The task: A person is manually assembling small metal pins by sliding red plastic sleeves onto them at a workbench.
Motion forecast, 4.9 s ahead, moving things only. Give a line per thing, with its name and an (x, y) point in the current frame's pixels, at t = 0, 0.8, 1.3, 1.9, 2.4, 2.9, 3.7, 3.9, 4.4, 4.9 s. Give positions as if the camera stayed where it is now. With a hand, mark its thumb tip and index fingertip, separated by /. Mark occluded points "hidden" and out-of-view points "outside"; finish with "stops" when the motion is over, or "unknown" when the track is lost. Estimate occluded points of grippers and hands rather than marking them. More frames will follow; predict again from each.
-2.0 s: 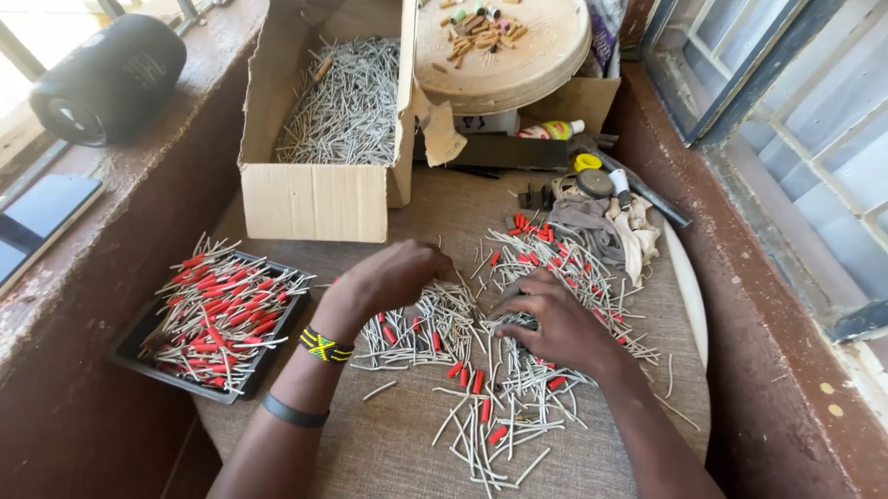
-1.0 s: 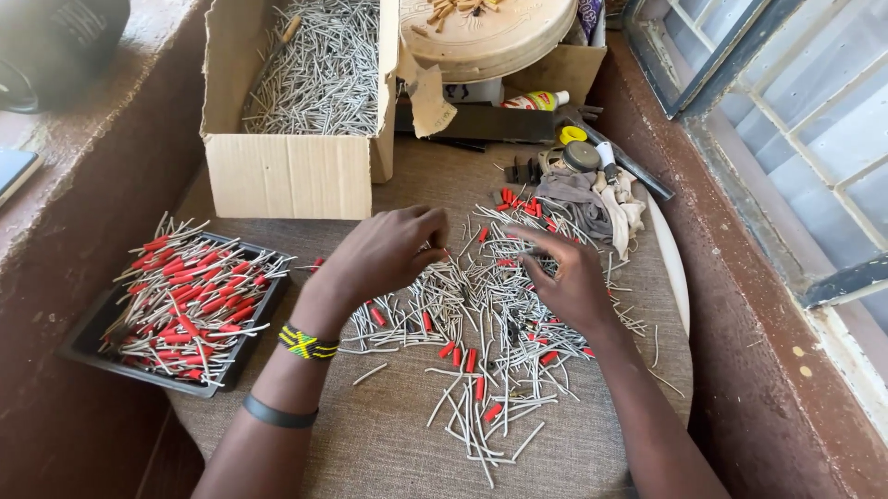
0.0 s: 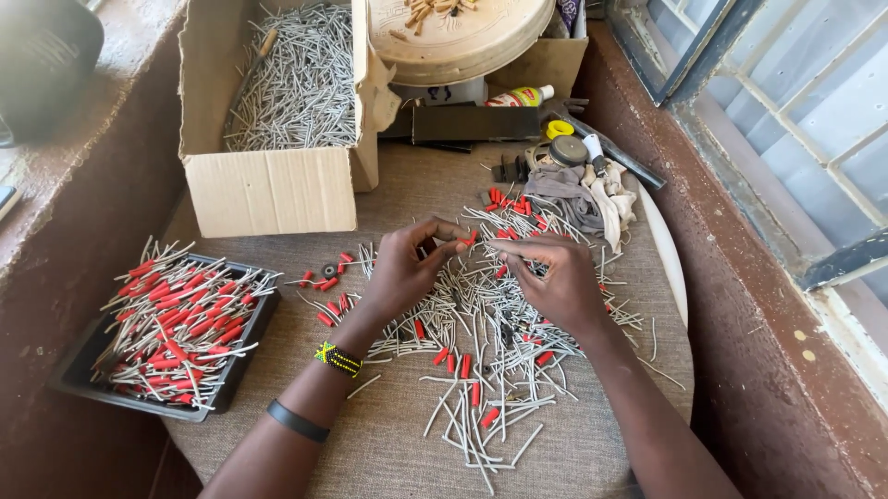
red plastic sleeve: (469, 240) (466, 247) (465, 246) (468, 247) (481, 253) (475, 249) (467, 240) (466, 240) (470, 244) (478, 250)
thin grey metal pin: hidden hidden (488, 244) (484, 246) (492, 254) (467, 246) (448, 239) (446, 240) (452, 244) (458, 249)
left hand: (465, 248)/(469, 239) (465, 247)/(470, 237) (466, 249)/(467, 238) (469, 248)/(472, 241) (483, 259)/(487, 249) (476, 253)/(476, 245) (467, 244)/(469, 235) (467, 244)/(469, 236) (470, 251)/(473, 239) (478, 257)/(478, 245)
right hand: (515, 261)/(494, 250) (496, 275)/(495, 269) (497, 265)/(492, 261) (502, 254)/(495, 247) (496, 255)/(494, 252) (494, 263)/(492, 252) (494, 287)/(497, 286) (491, 293)/(493, 291) (502, 259)/(501, 252) (510, 256)/(503, 250)

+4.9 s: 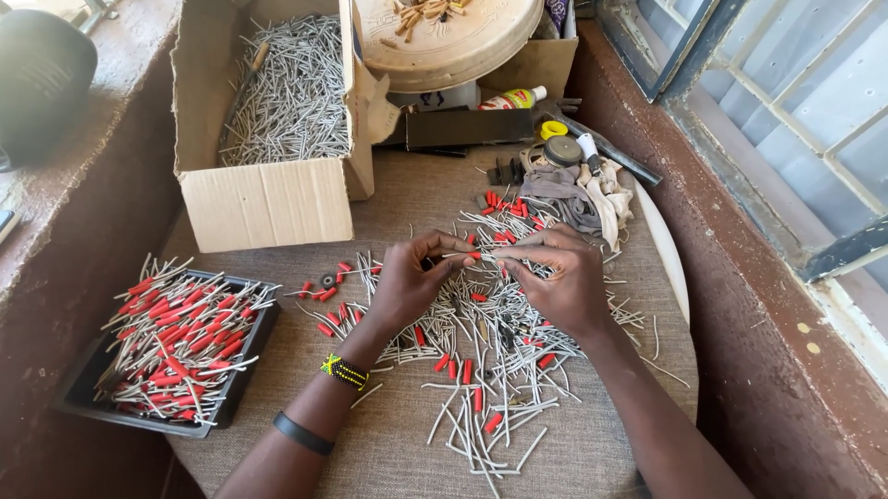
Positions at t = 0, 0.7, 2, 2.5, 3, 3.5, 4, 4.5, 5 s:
red plastic sleeve: hidden hidden hidden hidden hidden hidden (433, 275) (455, 276) (451, 263)
left hand: (475, 262)/(475, 250) (477, 261)/(479, 250) (470, 252)/(473, 243) (156, 308)/(156, 304) (397, 281)/(414, 275) (333, 299)/(325, 288) (431, 285)/(436, 273) (453, 287)/(457, 276) (446, 276)/(455, 253)
right hand: (507, 260)/(500, 254) (509, 258)/(501, 254) (484, 263)/(487, 234) (492, 261)/(485, 260) (468, 379)/(449, 292) (501, 284)/(488, 279) (564, 263)/(568, 238) (540, 332)/(525, 273) (520, 251)/(518, 226)

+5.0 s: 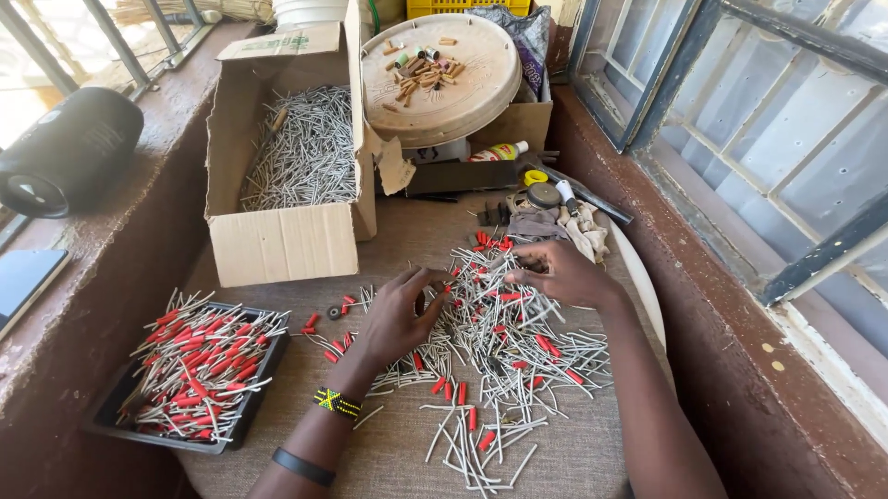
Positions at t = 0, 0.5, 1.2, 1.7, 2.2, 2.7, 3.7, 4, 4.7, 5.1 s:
thin grey metal pin: hidden (525, 270) (514, 256) (473, 284) (472, 286) (436, 280) (433, 278) (433, 279) (436, 283) (437, 286)
left hand: (443, 301)/(451, 280) (446, 297)/(452, 282) (448, 292)/(456, 279) (449, 287)/(459, 273) (450, 289)/(464, 278) (447, 284)/(451, 271) (446, 283)/(440, 270) (445, 282)/(440, 269) (452, 287)/(448, 276) (456, 290)/(451, 278)
right hand: (508, 277)/(506, 257) (520, 278)/(514, 265) (516, 256)/(507, 256) (481, 286)/(464, 281) (477, 288)/(461, 281) (478, 294)/(462, 241) (481, 278)/(469, 271) (489, 274)/(477, 267) (481, 286)/(464, 282) (472, 290)/(457, 279)

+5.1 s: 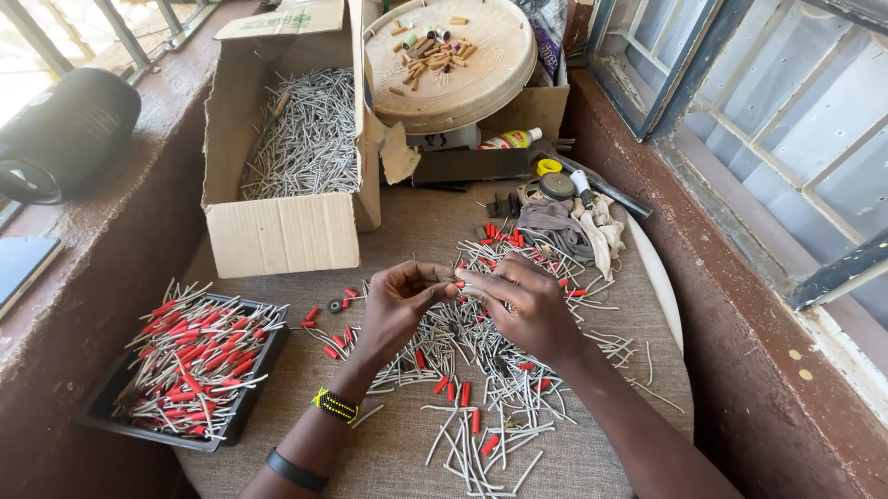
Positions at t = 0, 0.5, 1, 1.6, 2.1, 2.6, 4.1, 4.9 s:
red plastic sleeve: (459, 284) (462, 289) (434, 272) hidden hidden hidden hidden hidden
thin grey metal pin: (441, 283) (445, 284) (417, 271) hidden hidden hidden hidden hidden
thin grey metal pin: (475, 288) (478, 292) (455, 268) hidden hidden hidden hidden hidden
left hand: (461, 288)/(456, 274) (460, 291)/(458, 280) (429, 272)/(424, 264) (186, 324)/(172, 322) (461, 261)/(495, 249) (468, 263)/(466, 253) (449, 292)/(450, 284) (452, 292)/(458, 282)
right hand: (479, 287)/(463, 276) (473, 292)/(455, 275) (474, 306)/(477, 239) (530, 246)/(521, 238) (498, 350)/(489, 288) (499, 304)/(490, 274) (510, 271)/(503, 251) (501, 296)/(492, 285)

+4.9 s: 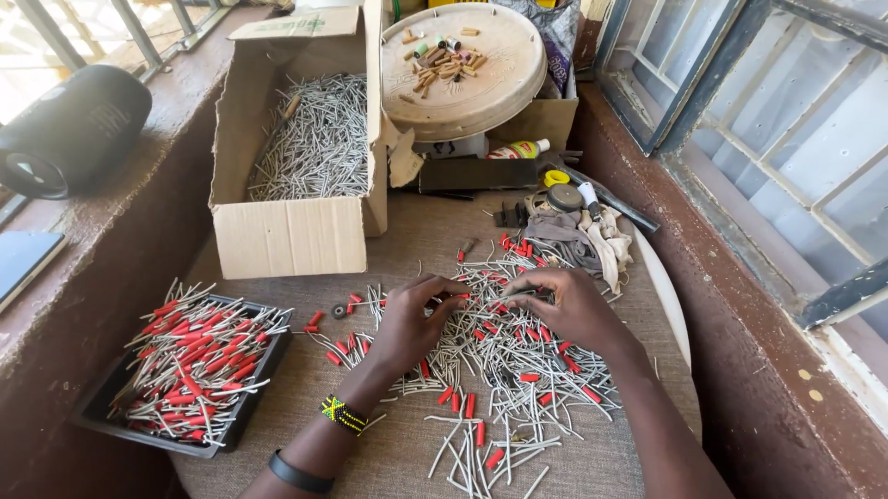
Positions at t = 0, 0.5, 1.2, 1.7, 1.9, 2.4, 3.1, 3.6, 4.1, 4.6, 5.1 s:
thin grey metal pin: (501, 299) (501, 281) (492, 293) (490, 293) (489, 296) (478, 299) (459, 303) (454, 301) hidden hidden hidden
left hand: (464, 298)/(470, 288) (466, 295)/(468, 284) (465, 295)/(472, 287) (468, 298)/(475, 289) (467, 300)/(476, 292) (465, 304)/(469, 295) (471, 310)/(468, 282) (474, 306)/(463, 272) (469, 300)/(449, 263) (470, 304)/(456, 269) (468, 307)/(456, 280)
right hand: (513, 303)/(504, 292) (512, 293)/(505, 275) (504, 296)/(492, 283) (502, 297)/(488, 285) (501, 300)/(488, 295) (492, 304)/(480, 301) (491, 297)/(490, 302) (485, 294)/(479, 290) (499, 283)/(490, 277) (497, 297)/(478, 284) (496, 297)/(478, 289)

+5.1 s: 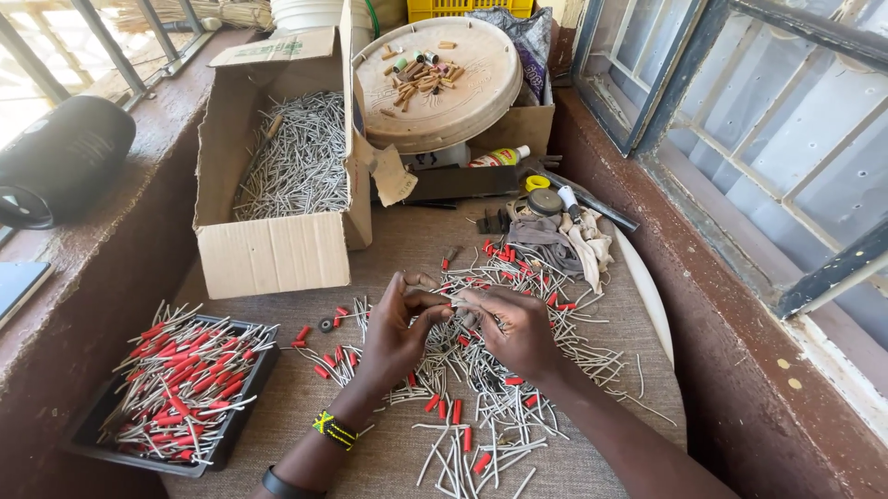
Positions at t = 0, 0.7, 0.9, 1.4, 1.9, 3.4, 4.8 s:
left hand: (449, 312)/(435, 287) (449, 301)/(429, 299) (446, 299)/(420, 288) (443, 303)/(414, 295) (448, 302)/(412, 293) (443, 306)/(449, 309) (417, 284)/(429, 274)
right hand: (475, 302)/(457, 294) (468, 296)/(455, 289) (471, 296)/(459, 290) (465, 301)/(456, 299) (466, 301)/(458, 301) (506, 266)/(500, 260) (493, 279)/(504, 248)

